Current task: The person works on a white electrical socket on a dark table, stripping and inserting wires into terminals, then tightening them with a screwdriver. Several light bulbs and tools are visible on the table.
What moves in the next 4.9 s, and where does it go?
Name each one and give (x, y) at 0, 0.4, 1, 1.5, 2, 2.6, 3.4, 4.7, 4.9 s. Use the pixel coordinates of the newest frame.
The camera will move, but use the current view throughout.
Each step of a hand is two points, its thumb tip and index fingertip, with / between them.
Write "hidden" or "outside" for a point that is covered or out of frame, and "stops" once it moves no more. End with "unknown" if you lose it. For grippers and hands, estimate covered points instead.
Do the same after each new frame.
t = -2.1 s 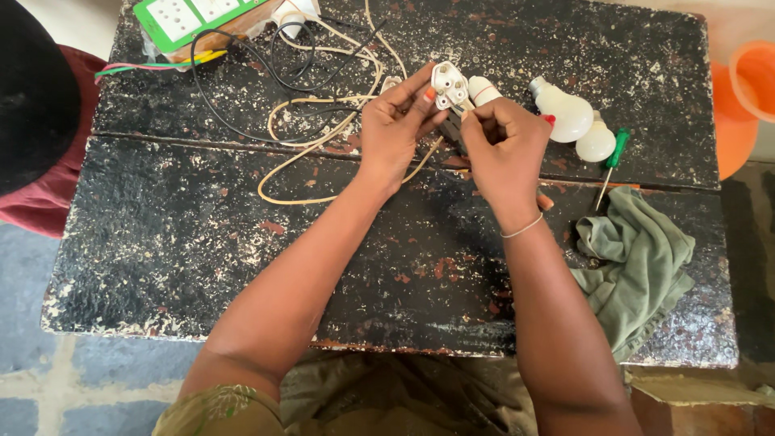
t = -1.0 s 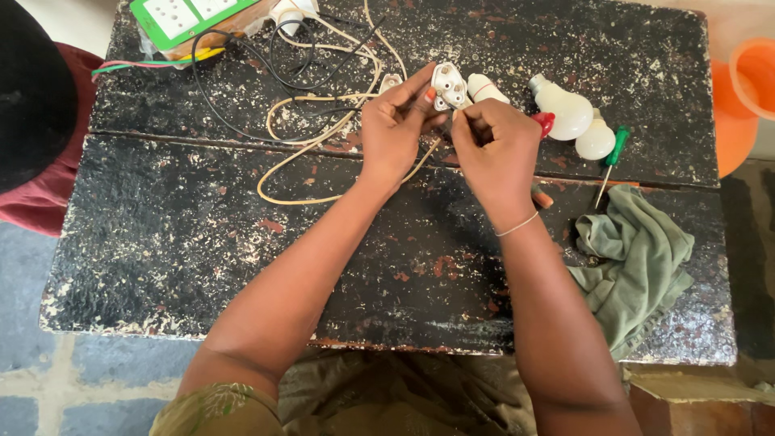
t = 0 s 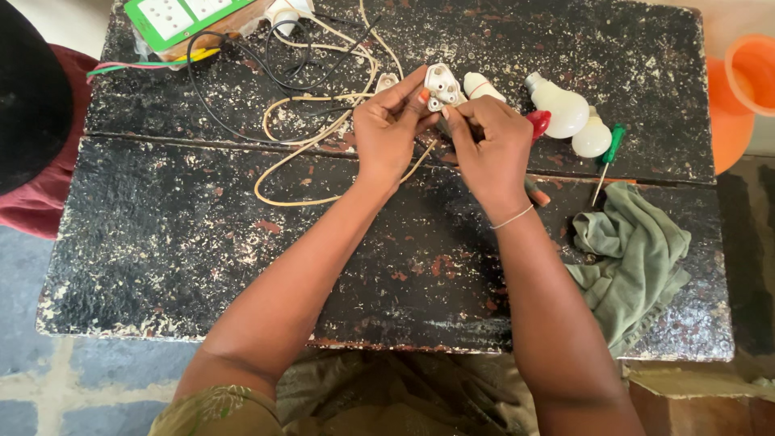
left hand: (425, 92)/(426, 69) (435, 102)/(433, 64) (435, 103)/(439, 69) (441, 105)/(437, 64) (433, 109)/(426, 66) (436, 114)/(439, 79) (437, 112)/(435, 77) (424, 110)/(416, 66) (433, 111)/(425, 64)
right hand: (449, 112)/(458, 118) (458, 104)/(463, 104) (455, 105)/(459, 101) (465, 106)/(466, 104) (458, 105)/(462, 100) (456, 111)/(457, 104) (454, 108)/(454, 103) (455, 124)/(439, 112) (455, 115)/(451, 105)

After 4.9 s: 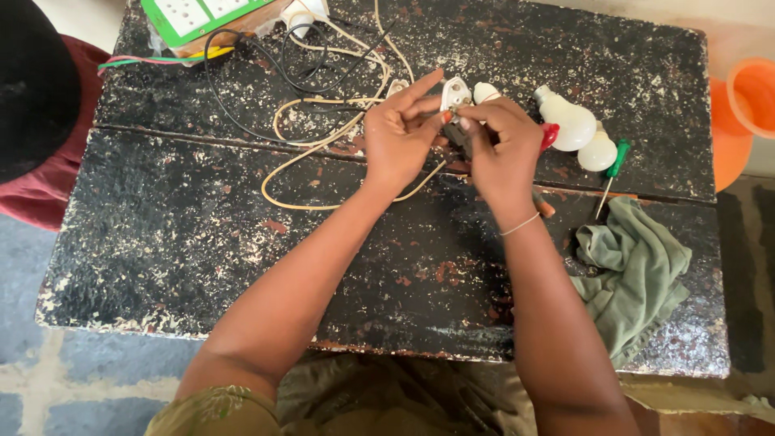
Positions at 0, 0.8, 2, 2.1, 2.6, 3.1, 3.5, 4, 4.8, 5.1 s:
white three-pin plug body: (455, 96) (460, 98) (429, 71) (431, 71) (428, 73) (425, 77) (416, 73) (430, 77) (448, 85) (447, 83)
cream electrical cord: (303, 154) (303, 154) (303, 155) (302, 155) (305, 155) (306, 160) (292, 161) (316, 162) (328, 157) (328, 158)
left hand: (444, 115)/(438, 68) (446, 116)/(448, 72) (418, 91)/(405, 51) (421, 92)/(408, 55) (419, 94)/(404, 56) (416, 93)/(415, 70) (410, 87)/(407, 65) (420, 94)/(416, 67) (435, 104)/(437, 78) (434, 103)/(434, 77)
right hand: (466, 120)/(463, 110) (467, 115)/(470, 111) (414, 168)/(428, 168) (413, 167)/(435, 170) (416, 171)/(425, 154) (414, 172)/(419, 143) (404, 163)/(402, 132) (439, 127)/(443, 116) (457, 120)/(458, 116) (459, 120)/(460, 115)

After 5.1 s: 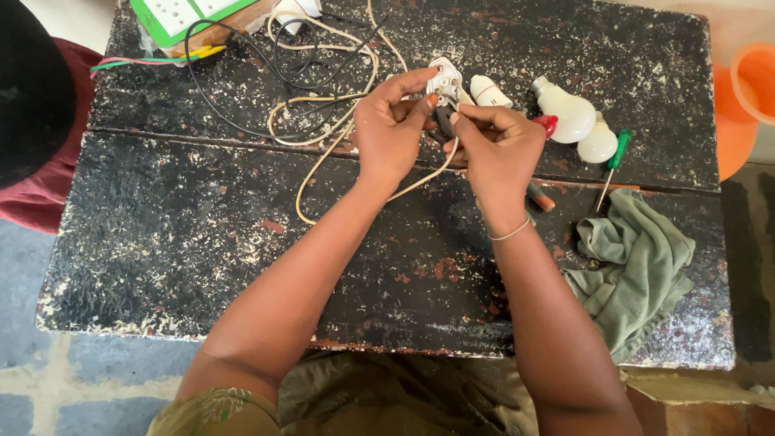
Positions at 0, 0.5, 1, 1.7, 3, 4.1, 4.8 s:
cream electrical cord: (325, 157) (325, 158) (326, 157) (325, 156) (328, 155) (341, 158) (346, 156)
left hand: (432, 99)/(432, 73) (432, 101)/(431, 75) (432, 101)/(436, 77) (433, 100)/(435, 78) (433, 105)/(438, 85) (432, 106)/(425, 73) (462, 122)/(436, 62)
right hand: (457, 117)/(458, 112) (455, 119)/(456, 114) (458, 117)/(457, 114) (455, 119)/(455, 114) (456, 119)/(457, 111) (461, 105)/(468, 92) (463, 118)/(461, 114)

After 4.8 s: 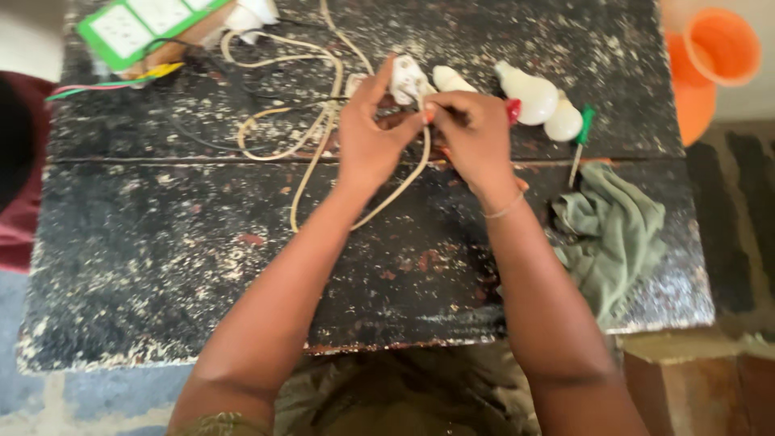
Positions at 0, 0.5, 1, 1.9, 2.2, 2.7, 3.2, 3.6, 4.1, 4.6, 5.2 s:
cream electrical cord: (316, 157) (310, 161) (285, 159) stops
green-handled screwdriver: (581, 142) (581, 142) (580, 144) (436, 97) (424, 95) (419, 99) (414, 99) (422, 106) (423, 97) (430, 96) (430, 96)
left hand: (428, 111)/(396, 53) (416, 111)/(395, 56) (414, 111)/(393, 54) (409, 108)/(386, 60) (409, 110)/(391, 59) (407, 109)/(391, 60) stops
right hand: (429, 107)/(426, 103) (650, 97)/(651, 88) (586, 132)/(600, 118) (460, 105)/(501, 75) (456, 105)/(477, 82) (459, 105)/(472, 85) (455, 103)/(465, 89) (441, 107)/(473, 89) (464, 98)/(489, 65) (470, 85)/(499, 57) (471, 94)/(505, 62)

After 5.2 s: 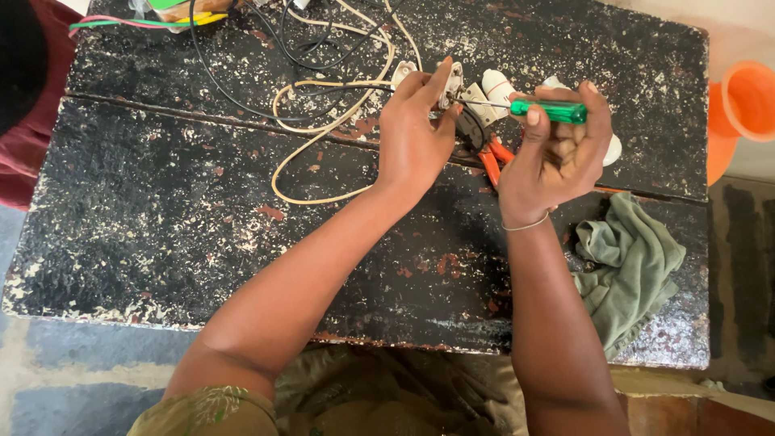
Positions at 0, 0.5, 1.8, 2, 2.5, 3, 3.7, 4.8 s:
green-handled screwdriver: (521, 108) (521, 108) (521, 105) (519, 104) (514, 96) (510, 100) (505, 98) (520, 102)
right hand: (539, 109)/(586, 84) (538, 110)/(584, 88) (538, 105)/(584, 84) (537, 100)/(579, 80) (536, 91)/(567, 69) (537, 92)/(554, 76) (534, 90)/(539, 69) (563, 103)/(573, 83)

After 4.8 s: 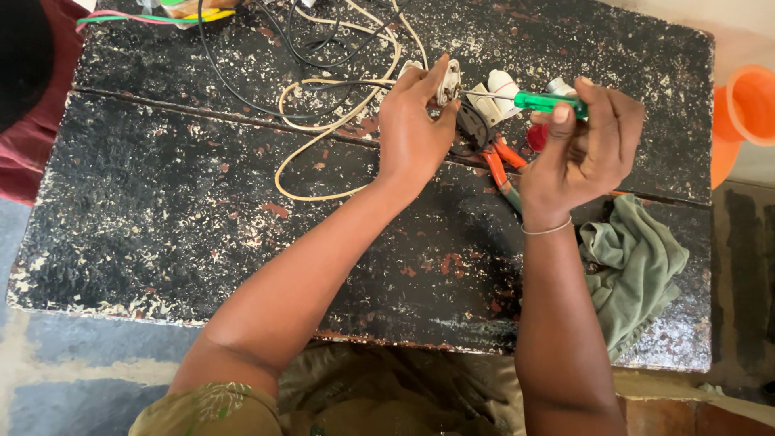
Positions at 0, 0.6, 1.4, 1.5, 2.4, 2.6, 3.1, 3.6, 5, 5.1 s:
green-handled screwdriver: (524, 101) (519, 101) (514, 94) (514, 94) (499, 96) (504, 97) (515, 94) (511, 94) (507, 99) (507, 102)
right hand: (567, 103)/(577, 82) (560, 104)/(570, 83) (556, 88)/(567, 66) (553, 87)/(562, 66) (530, 96)/(536, 87) (541, 94)/(544, 87) (562, 95)/(571, 87) (554, 94)/(563, 86) (529, 94)/(556, 88) (526, 102)/(558, 93)

